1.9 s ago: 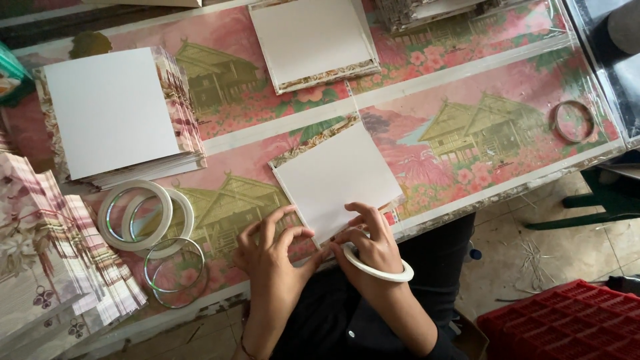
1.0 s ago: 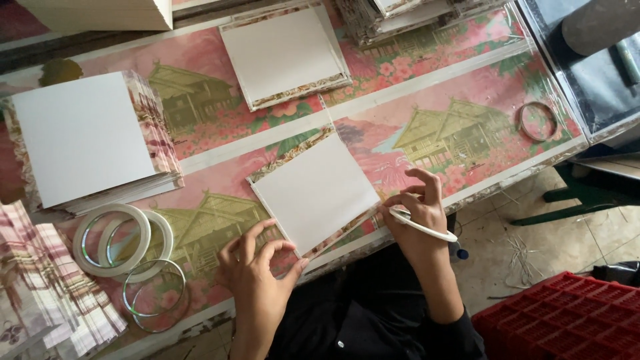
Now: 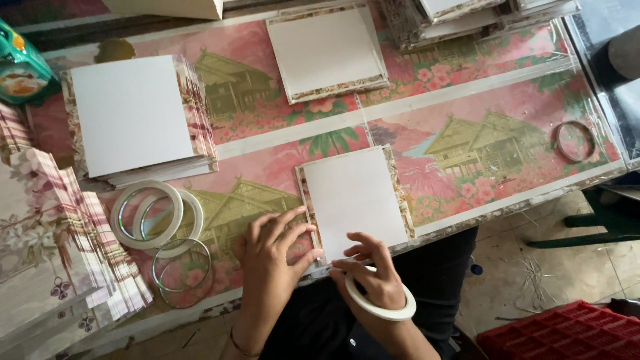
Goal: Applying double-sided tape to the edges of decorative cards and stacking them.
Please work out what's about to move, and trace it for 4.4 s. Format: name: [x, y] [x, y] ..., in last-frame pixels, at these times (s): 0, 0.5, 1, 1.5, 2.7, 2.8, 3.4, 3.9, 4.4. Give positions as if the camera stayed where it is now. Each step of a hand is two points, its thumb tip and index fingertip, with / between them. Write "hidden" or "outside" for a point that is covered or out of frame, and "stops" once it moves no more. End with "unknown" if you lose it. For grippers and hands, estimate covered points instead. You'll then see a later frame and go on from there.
white card with floral borders: [354, 205] [354, 206] [353, 204] [350, 205] [339, 187] [339, 187] [340, 187] [339, 187] [327, 185]
white double-sided tape roll: [380, 294] [379, 281] [378, 279] [441, 271] [377, 285] [386, 288] [384, 268] [459, 227] [428, 243]
left hand: [320, 253]/[314, 233] [314, 265]/[316, 241] [325, 259]/[318, 258] [319, 265]/[314, 253] [320, 246]/[316, 236] [320, 251]/[315, 236] [331, 253]/[317, 236] [327, 255]/[317, 241] [292, 241]/[279, 225]
right hand: [335, 270]/[331, 265] [333, 261]/[340, 261] [335, 261]/[341, 262] [391, 245]/[396, 243] [321, 281]/[329, 244] [337, 270]/[336, 254] [339, 245]/[348, 244] [409, 207]/[415, 204] [386, 222]/[387, 220]

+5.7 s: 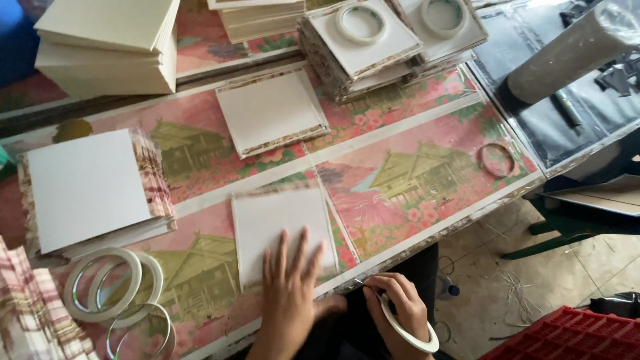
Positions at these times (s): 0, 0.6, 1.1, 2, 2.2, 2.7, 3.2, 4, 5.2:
white card with floral borders: [283, 235] [251, 142] [273, 120] stops
white card with floral borders: [88, 190] [88, 190] [84, 190] [275, 234] [298, 238] [311, 242] [311, 240] [310, 241] [316, 229]
white double-sided tape roll: [408, 322] [395, 279] [391, 283] [381, 297] [340, 317] [340, 319] [338, 319] [412, 282] [358, 327]
left hand: [349, 304]/[323, 243] [271, 182]/[288, 163] [204, 203]/[178, 170] [236, 285]/[229, 270] [279, 294]/[267, 272] [280, 298]/[279, 284] [285, 302]/[279, 283] [284, 304]/[278, 286] [302, 297]/[293, 279]
right hand: [367, 288]/[367, 284] [363, 242]/[363, 240] [361, 242]/[362, 242] [345, 268]/[344, 261] [293, 294]/[290, 289] [294, 303]/[293, 301] [293, 298]/[293, 296] [369, 264]/[377, 264] [317, 307]/[314, 298]

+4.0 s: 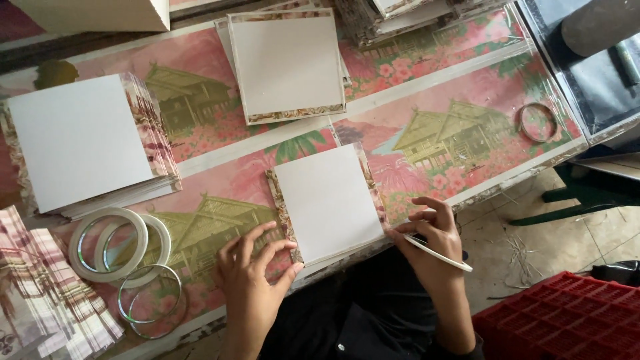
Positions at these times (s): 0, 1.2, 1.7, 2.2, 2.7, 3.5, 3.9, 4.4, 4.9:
white card with floral borders: [327, 204] [334, 194] [332, 195] [336, 194] [337, 196] [323, 198] stops
white double-sided tape roll: [436, 252] [379, 297] [378, 282] [400, 263] [443, 224] [350, 285] [369, 303] [368, 283] [369, 276]
left hand: [299, 268]/[293, 250] [318, 262]/[309, 244] [324, 266]/[310, 246] [327, 264]/[313, 248] [325, 267]/[312, 259] [308, 251]/[300, 242] [306, 261]/[297, 244] [306, 264]/[297, 248] [308, 263]/[297, 254]
right hand: [390, 231]/[399, 231] [335, 274]/[333, 265] [332, 260]/[337, 259] [350, 249]/[348, 244] [398, 207]/[404, 205] [305, 275]/[308, 259] [322, 281]/[321, 271] [323, 259]/[324, 255] [322, 254]/[325, 251]

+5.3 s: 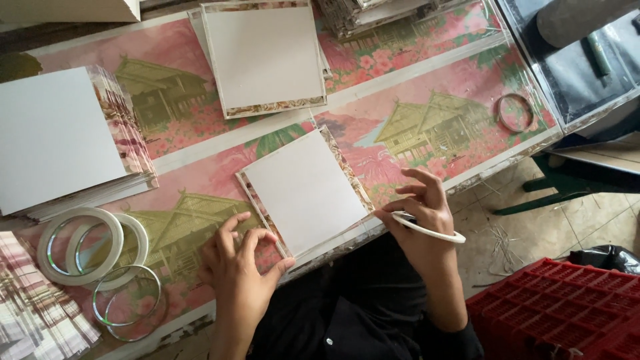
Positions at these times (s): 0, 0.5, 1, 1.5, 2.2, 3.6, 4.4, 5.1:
white card with floral borders: [305, 193] [304, 194] [296, 195] [302, 188] [303, 187] [283, 189] [318, 253] [251, 39]
white double-sided tape roll: [428, 227] [413, 223] [357, 274] [350, 284] [352, 261] [381, 255] [417, 230] [414, 224]
left hand: [293, 268]/[274, 250] [292, 268]/[274, 251] [264, 231]/[244, 215] [290, 254]/[282, 240] [294, 255]/[283, 241] [330, 237]/[327, 212] [332, 292]/[349, 274] [310, 114]/[298, 53]
right hand: [377, 211]/[385, 210] [372, 207]/[379, 207] [318, 260]/[319, 257] [308, 263]/[300, 253] [304, 247]/[305, 240] [343, 238]/[342, 233] [389, 199]/[387, 197] [387, 186]/[392, 189]

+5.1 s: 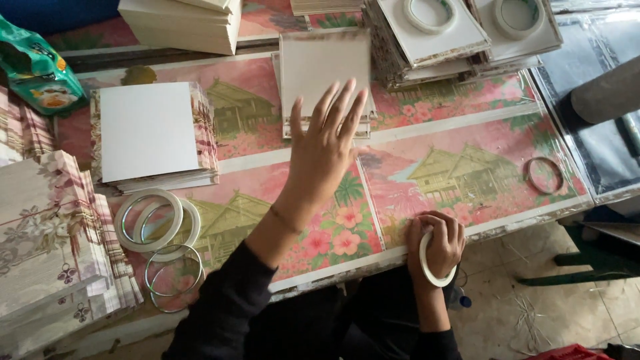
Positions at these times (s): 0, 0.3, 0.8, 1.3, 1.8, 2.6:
white card with floral borders: [148, 132] [140, 132] [278, 187] [349, 229] [354, 222] [356, 222]
white double-sided tape roll: [438, 257] [437, 257] [441, 261] [405, 293] [374, 299] [365, 302]
left hand: [359, 142]/[361, 92] [254, 171]/[197, 139] [274, 218]/[279, 188] [302, 253]/[318, 240] [317, 257]/[312, 253] [314, 271]/[313, 255]
right hand: [416, 217]/[420, 220] [414, 217]/[419, 220] [421, 222]/[421, 222] [363, 258]/[361, 253] [331, 271]/[332, 269] [322, 272]/[323, 269]

